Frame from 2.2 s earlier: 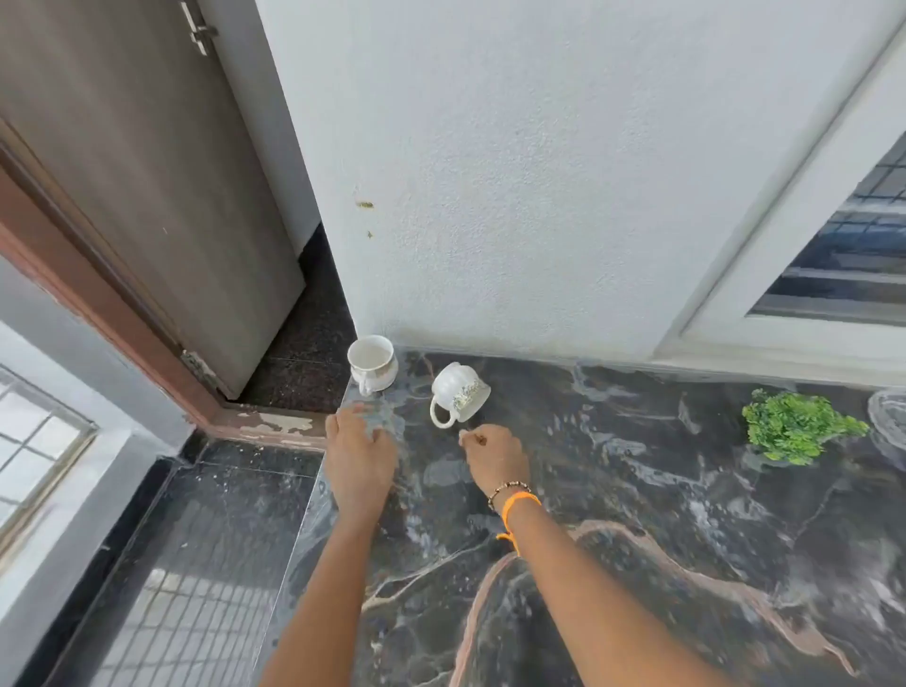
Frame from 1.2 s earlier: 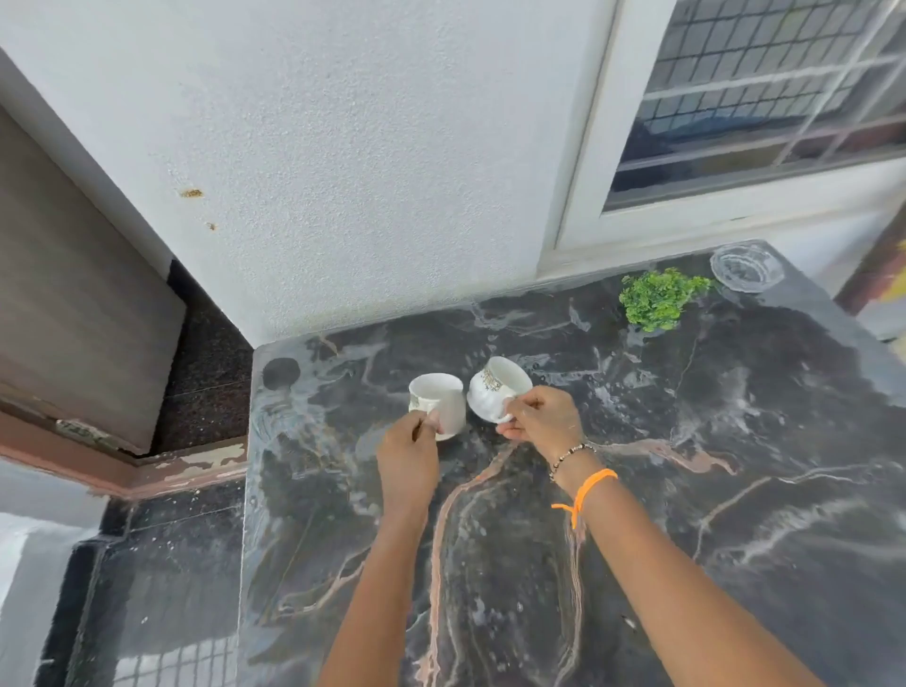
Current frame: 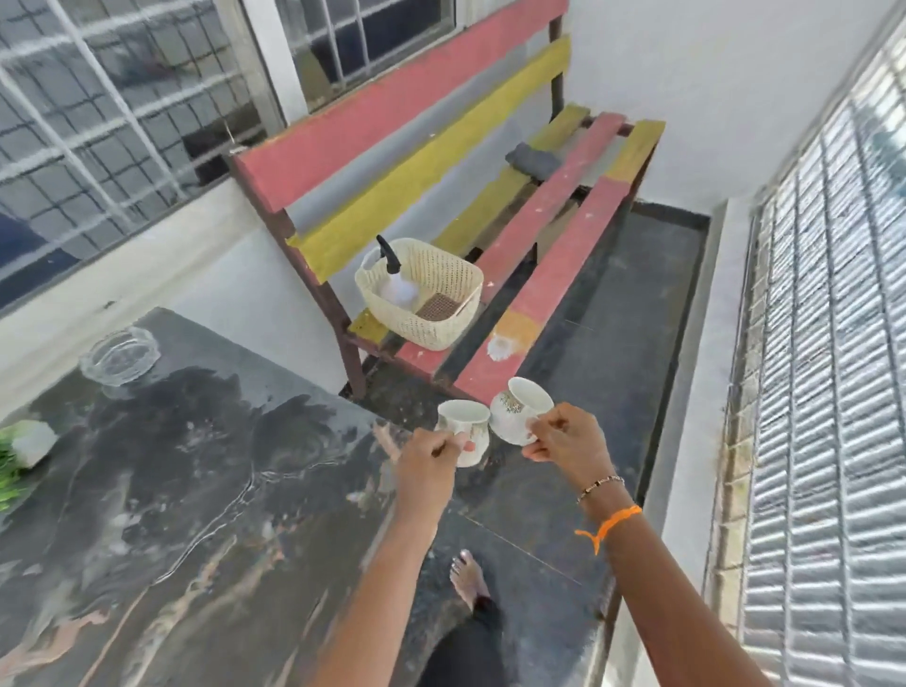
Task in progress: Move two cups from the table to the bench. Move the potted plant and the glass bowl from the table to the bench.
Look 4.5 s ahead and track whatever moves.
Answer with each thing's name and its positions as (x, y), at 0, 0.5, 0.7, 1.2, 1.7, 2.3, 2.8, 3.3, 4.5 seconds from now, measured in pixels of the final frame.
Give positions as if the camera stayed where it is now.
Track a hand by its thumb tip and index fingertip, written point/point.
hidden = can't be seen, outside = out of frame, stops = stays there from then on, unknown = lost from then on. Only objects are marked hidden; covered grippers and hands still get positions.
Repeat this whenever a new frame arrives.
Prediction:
white ceramic cup: (464, 429) (489, 341) (484, 347) (480, 355) (484, 363) stops
white ceramic cup: (521, 411) (525, 325) (514, 327) (500, 334) stops
small green potted plant: (17, 456) (17, 456) (17, 456) (17, 456) (17, 456) (17, 456) (17, 456) (17, 456) (94, 389)
clear glass bowl: (120, 357) (120, 357) (120, 357) (120, 357) (120, 357) (120, 357) (120, 357) (120, 357) (200, 354)
left hand: (460, 433)/(474, 445) (500, 362)/(491, 371) (496, 363)/(491, 371) (494, 370)/(492, 374) (499, 381)/(490, 380) (395, 349)/(390, 334) (226, 390)/(212, 390) (55, 446)/(73, 440) (137, 385)/(98, 402)
right hand: (532, 425)/(535, 432) (536, 346)/(542, 343) (525, 347)/(532, 342) (513, 351)/(519, 345) (521, 349)/(517, 349) (421, 328)/(416, 333) (260, 347)/(258, 356) (150, 376)/(121, 380) (217, 339)/(229, 342)

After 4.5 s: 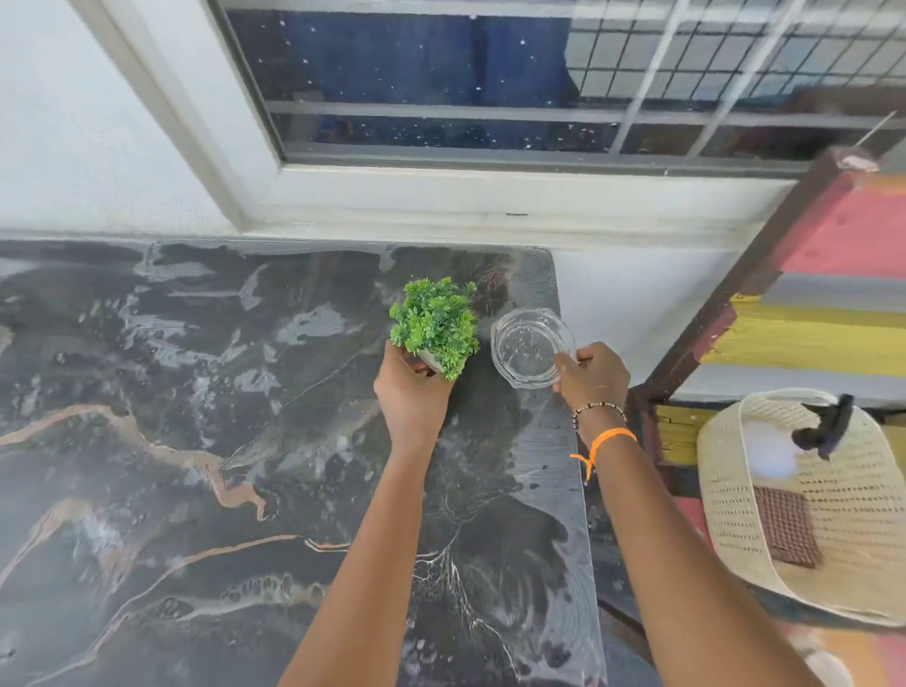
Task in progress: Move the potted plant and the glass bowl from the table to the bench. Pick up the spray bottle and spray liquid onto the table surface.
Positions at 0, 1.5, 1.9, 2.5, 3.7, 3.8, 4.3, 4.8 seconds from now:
small green potted plant: (435, 327) outside stops
clear glass bowl: (532, 348) outside outside outside stops
white spray bottle with black trigger: (780, 446) (780, 446) (780, 446) (780, 446) (773, 448) (779, 453) outside outside
left hand: (463, 351)/(426, 332) outside/(896, 662) outside/(891, 650) outside/(895, 651) (756, 490)/(769, 483) (756, 486)/(769, 481) (835, 522)/(869, 519) outside
right hand: (560, 355)/(565, 364) outside outside outside (791, 444)/(792, 436) (800, 446)/(801, 441) outside outside

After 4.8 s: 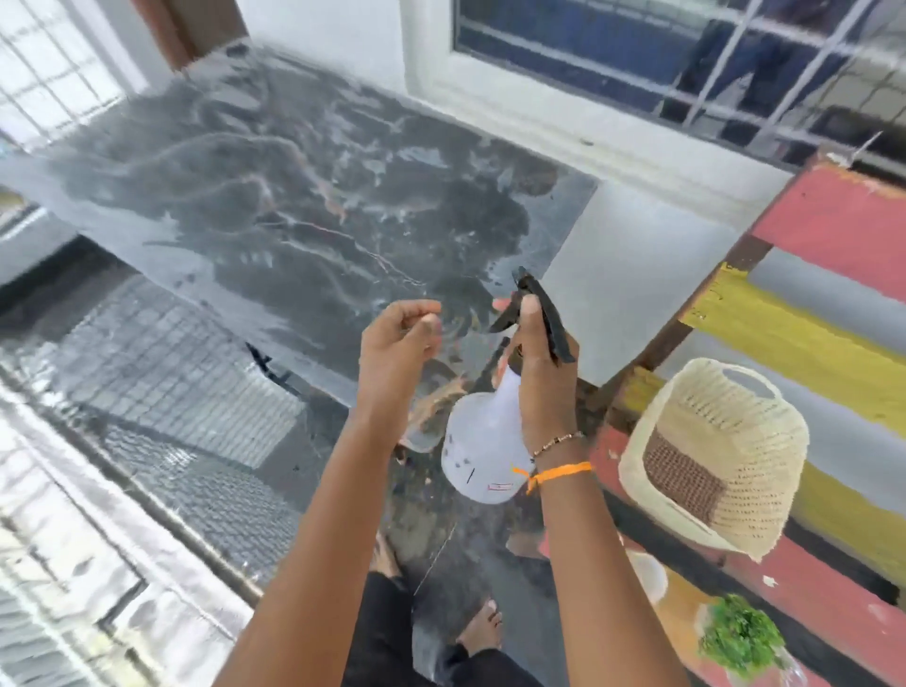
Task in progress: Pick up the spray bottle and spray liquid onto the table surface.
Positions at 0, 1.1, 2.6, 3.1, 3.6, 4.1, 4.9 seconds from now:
white spray bottle with black trigger: (490, 425) (156, 186) (216, 167) (297, 217) (387, 255) (201, 246) (116, 291)
left hand: (433, 319)/(442, 309) (77, 111)/(78, 99) (219, 117)/(217, 113) (281, 161)/(280, 155) (343, 188)/(350, 189) (207, 178)/(208, 169) (115, 218)/(122, 218)
right hand: (525, 300)/(495, 314) (118, 63)/(140, 121) (269, 116)/(245, 103) (358, 164)/(330, 152) (452, 203)/(434, 196) (226, 167)/(216, 160) (138, 210)/(114, 215)

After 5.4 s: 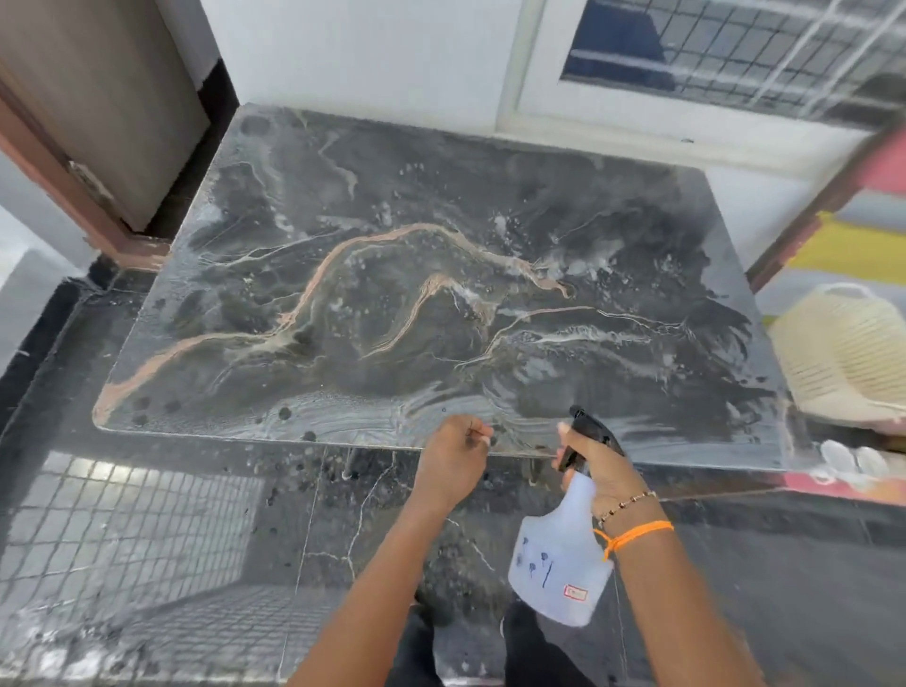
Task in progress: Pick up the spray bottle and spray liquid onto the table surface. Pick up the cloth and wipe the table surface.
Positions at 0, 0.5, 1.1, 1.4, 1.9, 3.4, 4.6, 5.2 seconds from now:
white spray bottle with black trigger: (563, 550) (733, 574) (847, 484) (839, 412) (868, 390) (833, 325) (833, 325) hidden
red checkered cloth: (842, 378) (842, 378) (842, 378) (842, 378) (842, 378) (842, 378) (748, 396) (541, 457)
left hand: (477, 438)/(490, 435) (651, 466)/(660, 464) (746, 432)/(758, 428) (744, 350)/(745, 344) (808, 341)/(808, 335) (843, 336)/(846, 334) (754, 386)/(771, 381) (493, 477)/(512, 459)
right hand: (555, 425)/(554, 444) (744, 453)/(746, 474) (821, 358)/(816, 379) (795, 304)/(798, 327) (853, 311)/(855, 311) (830, 374)/(820, 362) (759, 364)/(747, 368) (546, 430)/(538, 422)

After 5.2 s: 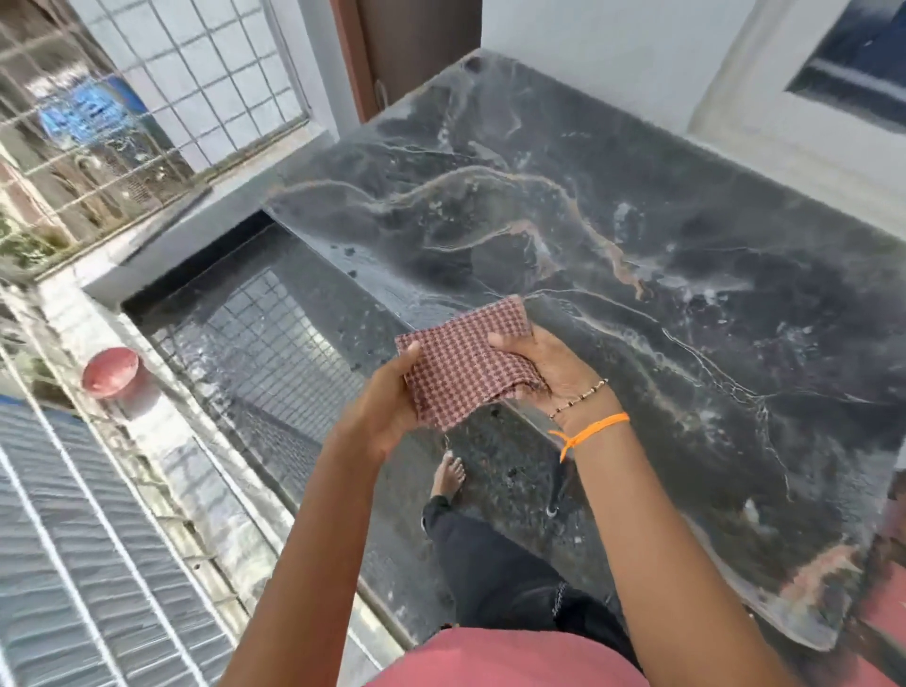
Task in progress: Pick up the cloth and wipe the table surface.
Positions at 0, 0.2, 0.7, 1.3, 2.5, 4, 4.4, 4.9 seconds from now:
red checkered cloth: (469, 361) (460, 262) (424, 149) (411, 182) (469, 100) (507, 85) (609, 159) (552, 114)
left hand: (419, 344)/(447, 349) (390, 285)/(405, 283) (384, 155)/(393, 149) (344, 134)/(350, 124) (395, 97)/(394, 101) (429, 99)/(429, 87) (442, 126)/(444, 100) (478, 158)/(484, 123)
right hand: (485, 341)/(482, 329) (468, 251)/(469, 241) (432, 144)/(431, 152) (384, 173)/(408, 155) (447, 96)/(465, 79) (493, 73)/(511, 58) (596, 139)/(623, 130) (536, 104)/(547, 84)

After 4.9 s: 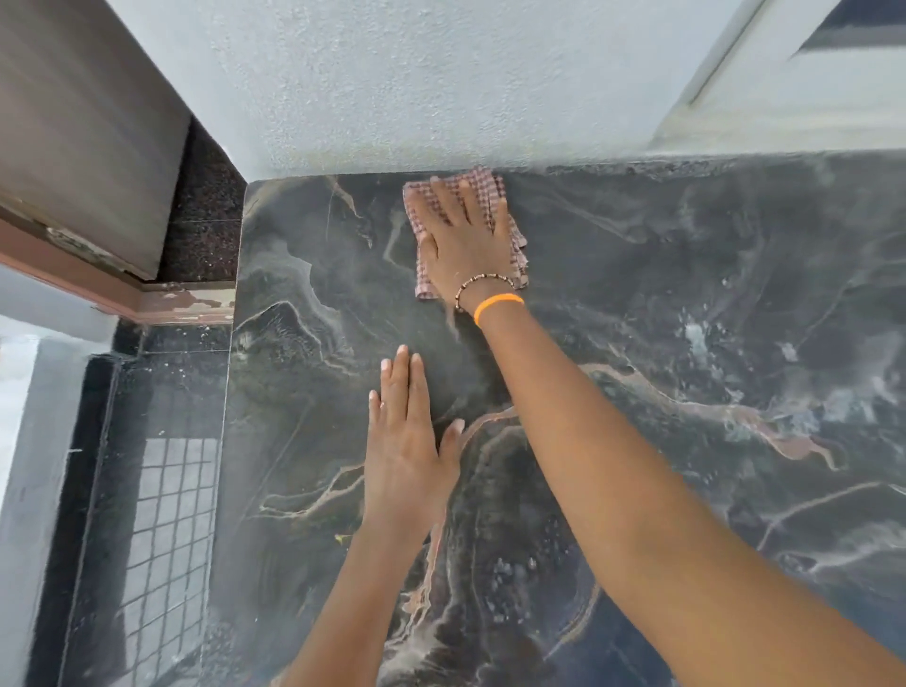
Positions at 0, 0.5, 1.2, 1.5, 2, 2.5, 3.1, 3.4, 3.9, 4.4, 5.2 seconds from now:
red checkered cloth: (463, 234) (673, 287) (717, 393) (579, 442) (552, 476) outside (838, 379) outside (694, 290) (748, 322) (825, 250)
left hand: (456, 414)/(413, 350) (473, 405)/(431, 349) (434, 461)/(401, 405) (390, 527)/(368, 445) (511, 523)/(462, 450) (675, 502)/(626, 451) (720, 449)/(663, 405) (724, 454)/(666, 408) (651, 369)/(605, 340) (659, 352)/(616, 333) (666, 356)/(635, 306)
right hand: (430, 236)/(416, 190) (639, 271)/(658, 227) (681, 386)/(692, 336) (539, 428)/(559, 376) (513, 502)/(494, 445) (855, 506)/(887, 460) (794, 384)/(795, 331) (859, 444)/(894, 400) (661, 313)/(646, 262) (701, 322)/(713, 269) (790, 240)/(807, 200)

